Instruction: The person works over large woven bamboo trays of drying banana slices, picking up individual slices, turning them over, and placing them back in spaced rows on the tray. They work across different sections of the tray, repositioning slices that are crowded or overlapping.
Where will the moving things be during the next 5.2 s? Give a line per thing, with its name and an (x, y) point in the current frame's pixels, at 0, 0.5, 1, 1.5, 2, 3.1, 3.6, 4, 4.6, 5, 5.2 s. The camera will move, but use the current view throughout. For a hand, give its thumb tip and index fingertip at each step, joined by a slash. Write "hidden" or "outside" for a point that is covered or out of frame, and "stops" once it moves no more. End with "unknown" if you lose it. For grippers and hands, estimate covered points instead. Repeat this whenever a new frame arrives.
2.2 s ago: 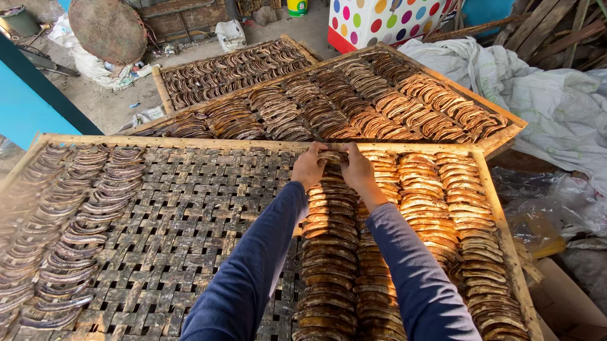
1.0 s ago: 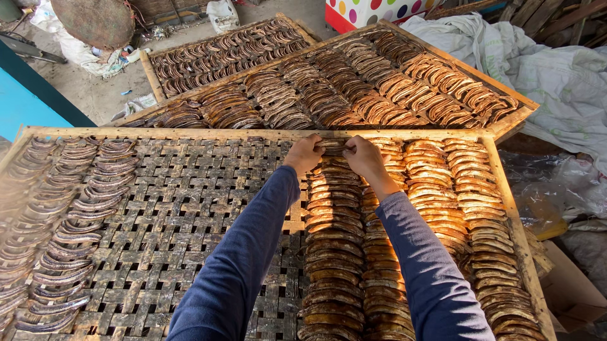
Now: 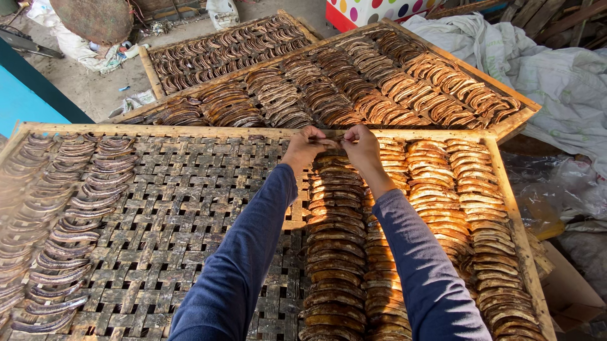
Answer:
bunch of curved banana slices: (55, 291) (55, 291) (55, 291) (55, 291) (55, 291) (55, 291) (55, 291) (55, 291) (44, 280) (40, 274) (51, 268)
left hand: (332, 144)/(328, 134) (326, 141)/(323, 131) (334, 139)/(331, 131) (318, 143)/(316, 134) (335, 148)/(333, 144) (267, 159)/(268, 156) (20, 337)/(37, 295) outside (37, 323)/(35, 312) (38, 305)/(31, 282) (48, 293)/(44, 272)
right hand: (341, 140)/(345, 134) (354, 154)/(350, 153) (331, 141)/(333, 130) (341, 143)/(340, 142) (324, 136)/(322, 134) (388, 154)/(391, 151) outside outside (66, 316)/(65, 297) (59, 295)/(54, 286) (57, 292)/(59, 275)

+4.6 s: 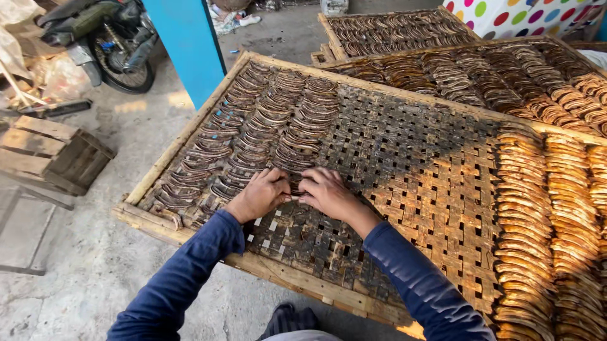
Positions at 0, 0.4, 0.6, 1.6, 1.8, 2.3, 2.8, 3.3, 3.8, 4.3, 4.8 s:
bunch of curved banana slices: (295, 172) (293, 167) (295, 166) (301, 157) (322, 175) (444, 320) (471, 340) (466, 331) (468, 327) (464, 326) (461, 326)
left hand: (287, 202)/(287, 193) (286, 190)/(287, 171) (285, 185)/(287, 167) (289, 157)/(299, 146) (313, 183)/(317, 169) (429, 322)/(443, 305) (439, 338)/(462, 315) (448, 324)/(458, 303) (450, 317)/(456, 300) (455, 318)/(461, 296) (450, 314)/(452, 302)
right hand: (300, 205)/(302, 191) (304, 186)/(303, 179) (300, 184)/(301, 172) (308, 167)/(306, 153) (327, 185)/(329, 172) (464, 335)/(467, 314) outside/(499, 337) outside/(501, 329) (508, 334)/(507, 318) (494, 332)/(498, 314) (494, 336)/(495, 320)

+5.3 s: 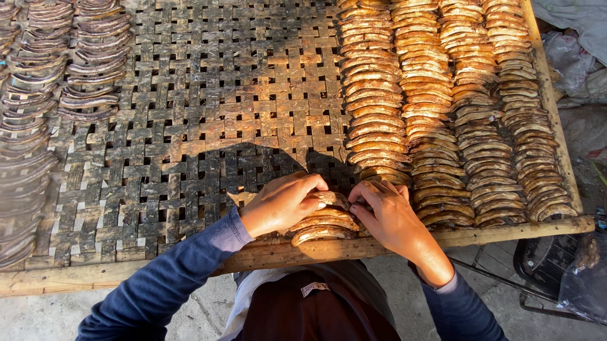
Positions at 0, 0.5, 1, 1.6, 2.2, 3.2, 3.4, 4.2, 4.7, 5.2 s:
bunch of curved banana slices: (92, 90) (92, 90) (92, 90) (92, 90) (92, 90) (95, 82) (93, 84) (97, 65) (98, 53) (249, 147)
left hand: (321, 204)/(320, 189) (317, 188)/(317, 178) (318, 192)/(319, 184) (303, 198)/(307, 182) (304, 188)/(299, 184) (92, 107)/(83, 95) (93, 106)/(82, 92) (97, 83)/(89, 61) (90, 64)/(81, 45) (238, 163)/(241, 149)
right hand: (353, 210)/(354, 199) (359, 204)/(357, 194) (349, 199)/(347, 188) (348, 206)/(343, 193) (355, 201)/(358, 191) (112, 115)/(104, 89) (109, 99)/(108, 87) (113, 63)/(101, 53) (102, 54)/(99, 36) (258, 157)/(256, 139)

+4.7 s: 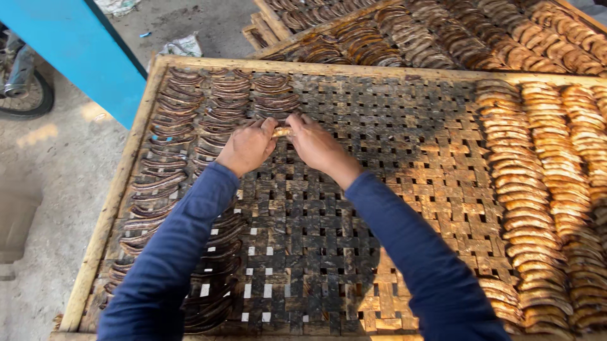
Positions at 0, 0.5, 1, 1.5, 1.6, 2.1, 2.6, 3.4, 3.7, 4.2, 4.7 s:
bunch of curved banana slices: (282, 132) (438, 240) (492, 279) (493, 273) (495, 273) (488, 268) (493, 268) (499, 263) (492, 262) stops
left hand: (275, 141)/(272, 125) (417, 251)/(414, 235) (462, 273)/(469, 256) (454, 263)/(457, 258) (459, 264)/(459, 262) (461, 263)/(462, 251) (459, 261)/(452, 254) (474, 249)/(473, 242) (464, 253)/(471, 240) (467, 255)/(467, 235) (462, 244)/(463, 239)
right hand: (288, 134)/(289, 119) (451, 252)/(444, 233) (511, 290)/(512, 270) (520, 287)/(514, 264) (521, 285)/(513, 263) (516, 279)/(511, 265) (521, 288)/(519, 265) (511, 271)/(514, 251) (512, 269)/(516, 253) (512, 266)/(519, 252) (509, 262)/(516, 248)

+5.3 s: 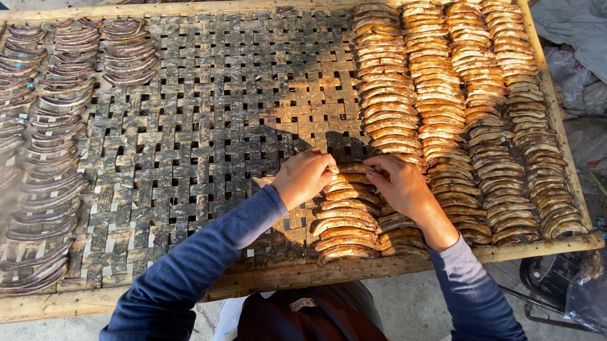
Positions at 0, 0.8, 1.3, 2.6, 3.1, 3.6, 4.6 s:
bunch of curved banana slices: (130, 62) (130, 62) (130, 62) (114, 46) (118, 46) (123, 43) (118, 35)
left hand: (333, 176)/(329, 167) (320, 182)/(318, 177) (324, 175)/(326, 164) (132, 69)/(122, 62) (137, 65)/(122, 53) (129, 50)/(118, 38) (127, 56)/(120, 31)
right hand: (369, 174)/(368, 161) (372, 175)/(369, 167) (364, 172)/(357, 165) (146, 71)/(151, 57) (144, 68)/(150, 55) (138, 60)/(139, 40) (145, 46)/(146, 37)

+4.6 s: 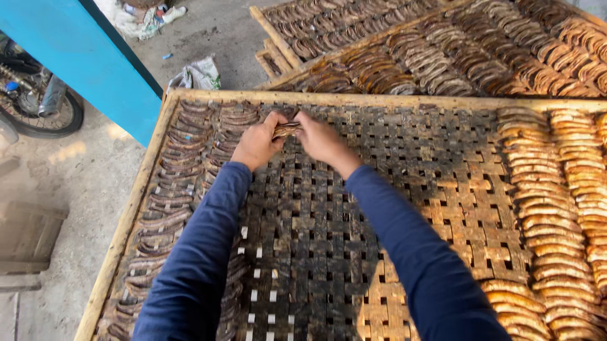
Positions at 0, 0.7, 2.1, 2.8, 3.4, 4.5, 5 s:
bunch of curved banana slices: (287, 129) (482, 264) (530, 277) (527, 286) (521, 283) (531, 285) (521, 275)
left hand: (282, 141)/(282, 121) (445, 264)/(453, 235) (482, 266)/(487, 243) (477, 274)/(472, 248) (464, 253)/(463, 245) (479, 247)/(473, 236) (364, 180)/(364, 169)
right hand: (300, 135)/(299, 126) (481, 263)/(480, 250) (531, 279)/(531, 263) (523, 278)/(525, 260) (522, 269)/(523, 266) (525, 253)/(523, 247) (463, 211)/(464, 203)

